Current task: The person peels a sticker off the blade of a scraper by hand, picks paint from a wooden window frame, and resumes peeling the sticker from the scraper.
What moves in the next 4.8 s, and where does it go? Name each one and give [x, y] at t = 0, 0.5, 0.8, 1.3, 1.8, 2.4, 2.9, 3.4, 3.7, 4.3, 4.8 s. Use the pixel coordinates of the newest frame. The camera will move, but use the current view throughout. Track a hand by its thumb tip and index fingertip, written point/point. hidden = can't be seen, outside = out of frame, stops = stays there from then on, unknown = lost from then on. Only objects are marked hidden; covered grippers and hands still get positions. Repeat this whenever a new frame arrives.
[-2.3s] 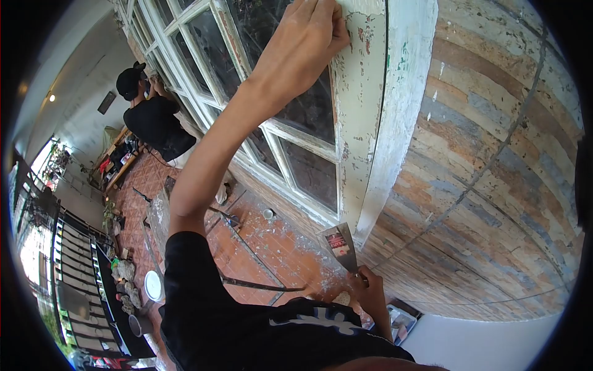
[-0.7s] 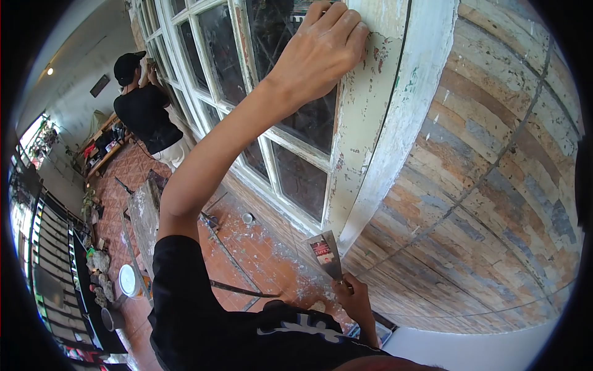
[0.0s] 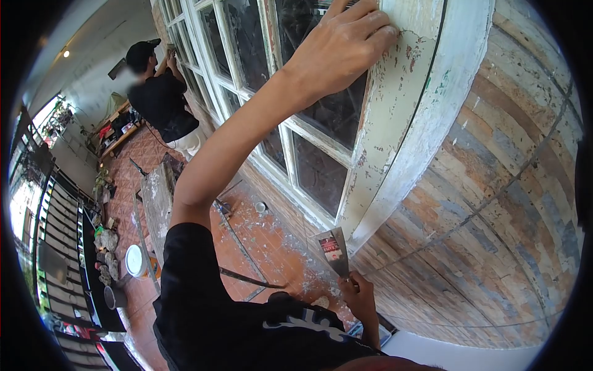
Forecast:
metal scraper with red sticker and wooden handle: [338, 262] [332, 262] [327, 262] [336, 265] [408, 212] [400, 117] [389, 113] [396, 110] [398, 117] [388, 117] [395, 127]
left hand: [382, 44]/[388, 28] [389, 40]/[390, 24] [382, 13]/[384, 1] [278, 172]/[279, 175] [319, 271]/[326, 258] [294, 242]/[301, 233] [293, 245]/[300, 238] [300, 243]/[306, 237] [302, 246]/[308, 240] [299, 245]/[306, 239] [295, 246]/[302, 241]
right hand: [341, 281]/[346, 287] [335, 283]/[340, 286] [332, 282]/[337, 286] [338, 285]/[342, 287] [385, 227]/[386, 221] [373, 131]/[379, 130] [364, 124]/[373, 118] [368, 123]/[377, 115] [371, 129]/[380, 123] [365, 122]/[374, 118] [370, 136]/[378, 135]

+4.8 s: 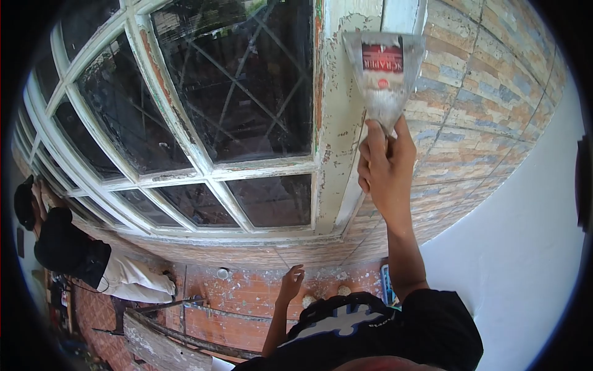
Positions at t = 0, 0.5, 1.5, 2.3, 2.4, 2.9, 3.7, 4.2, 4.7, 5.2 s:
metal scraper with red sticker and wooden handle: [384, 104] [380, 97] [375, 97] [362, 122] [361, 114] [369, 92] [373, 91] [397, 82] [395, 72] [416, 84]
left hand: [303, 273]/[302, 265] [310, 271]/[309, 263] [310, 283]/[310, 275] [309, 280]/[308, 273] [309, 281]/[309, 274] [314, 279]/[313, 272] [316, 276]/[316, 269] [318, 280]/[319, 272] [345, 183]/[355, 173] [387, 66]/[387, 62]
right hand: [369, 124]/[366, 119] [368, 117]/[363, 115] [360, 119]/[358, 122] [365, 135]/[354, 149] [367, 127]/[361, 151] [375, 102]/[375, 143] [380, 97]/[391, 141] [415, 85]/[432, 128] [406, 75]/[431, 117] [432, 82]/[448, 121]

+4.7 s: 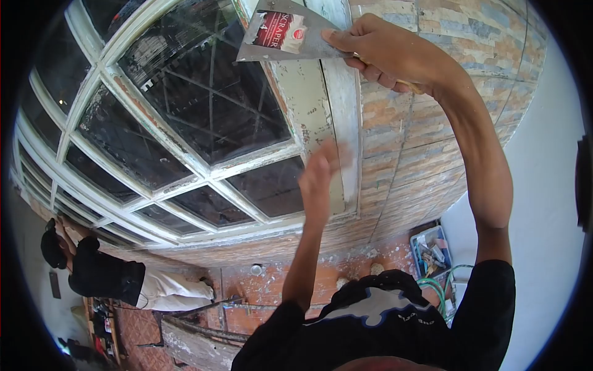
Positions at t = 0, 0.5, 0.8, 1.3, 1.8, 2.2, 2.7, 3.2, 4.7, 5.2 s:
metal scraper with red sticker and wooden handle: [313, 39] [346, 41] [353, 36] [360, 32] [362, 31] [363, 30] [343, 37] [356, 45] [357, 42] [358, 40]
left hand: [319, 158]/[334, 146] [308, 36]/[314, 32] [300, 31]/[306, 26] [305, 30]/[314, 23] [310, 27]/[317, 21] [315, 27]/[319, 23] [295, 37]/[302, 28] [307, 38]/[313, 30] [304, 40]/[315, 28] [307, 35]/[317, 28]
right hand: [325, 37]/[371, 69] [361, 33]/[397, 68] [499, 33]/[471, 33] [563, 91]/[507, 12] [543, 53]/outside [546, 68]/[487, 17] [532, 66]/[472, 22] [543, 78]/[482, 27] [563, 123]/[501, 43] [517, 49]/[431, 1]

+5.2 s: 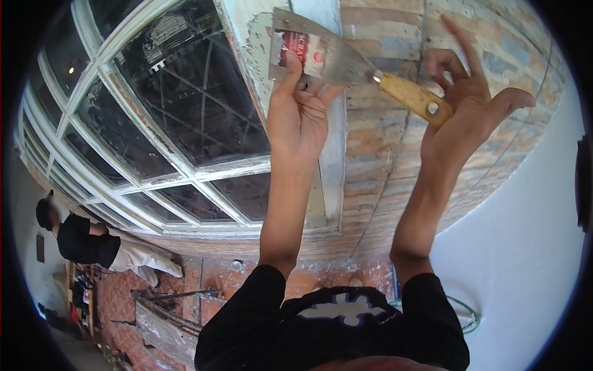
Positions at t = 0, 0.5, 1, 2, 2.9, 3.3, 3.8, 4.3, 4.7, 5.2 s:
metal scraper with red sticker and wooden handle: [347, 65] [347, 66] [340, 80] [307, 106] [297, 116] [310, 104] [318, 93] [324, 110] [326, 91] [314, 89]
left hand: [289, 56]/[304, 48] [284, 56]/[302, 45] [283, 67]/[297, 57] [285, 77]/[306, 75] [279, 86]/[297, 81] [283, 75]/[301, 71] [289, 68]/[307, 66] [308, 85]/[315, 76] [301, 64]/[316, 65] [289, 59]/[311, 60]
right hand: [532, 104]/[438, 28] [554, 150]/[498, 66] [490, 92]/[443, 75] [306, 142]/[310, 124] [289, 152]/[299, 138] [312, 146]/[321, 117] [327, 133]/[331, 103] [317, 152]/[318, 127] [327, 132]/[333, 98] [321, 130]/[327, 99]

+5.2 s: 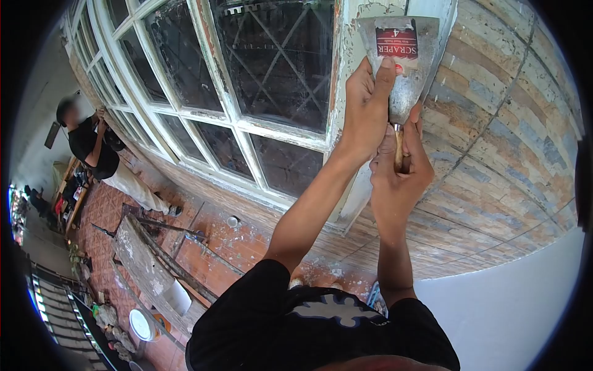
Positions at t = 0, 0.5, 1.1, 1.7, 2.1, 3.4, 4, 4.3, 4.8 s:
metal scraper with red sticker and wooden handle: [398, 95] [390, 92] stops
left hand: [391, 57]/[406, 68] [385, 55]/[401, 66] [388, 55]/[405, 71] [382, 56]/[400, 73] [377, 54]/[399, 67] [377, 50]/[400, 69] [381, 52]/[403, 71] [381, 57]/[399, 74] [383, 60]/[396, 73]
right hand: [387, 134]/[403, 109] [377, 130]/[394, 108] [376, 134]/[395, 110] [369, 134]/[389, 115] [365, 130]/[386, 113] [365, 133]/[386, 111] [368, 131]/[387, 112] stops

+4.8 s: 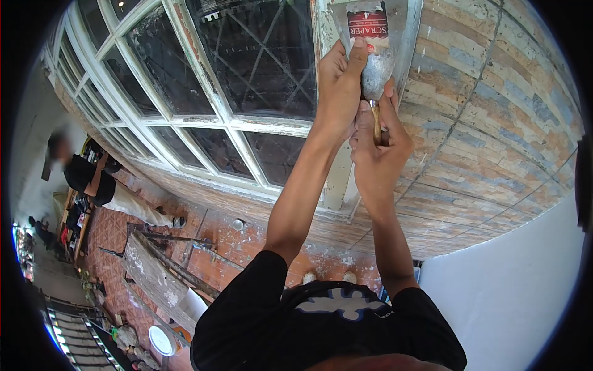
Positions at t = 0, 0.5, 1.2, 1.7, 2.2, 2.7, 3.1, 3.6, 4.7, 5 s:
metal scraper with red sticker and wooden handle: [372, 72] [361, 173] [335, 212] [308, 249] [313, 214] [351, 79] [351, 52] [351, 47] [367, 55] [367, 54]
left hand: [362, 38]/[376, 50] [355, 160]/[359, 157] [301, 254]/[300, 243] [302, 239]/[303, 228] [284, 214]/[306, 201] [347, 54]/[359, 60] [347, 24]/[341, 18] [345, 23]/[342, 19] [368, 27]/[364, 26] [363, 26]/[357, 26]
right hand: [361, 110]/[373, 89] [353, 200]/[359, 190] [337, 231]/[340, 224] [308, 265]/[316, 256] [314, 233]/[328, 225] [355, 122]/[386, 91] [362, 97]/[378, 59] [362, 96]/[378, 56] [377, 100]/[399, 57] [382, 97]/[399, 53]

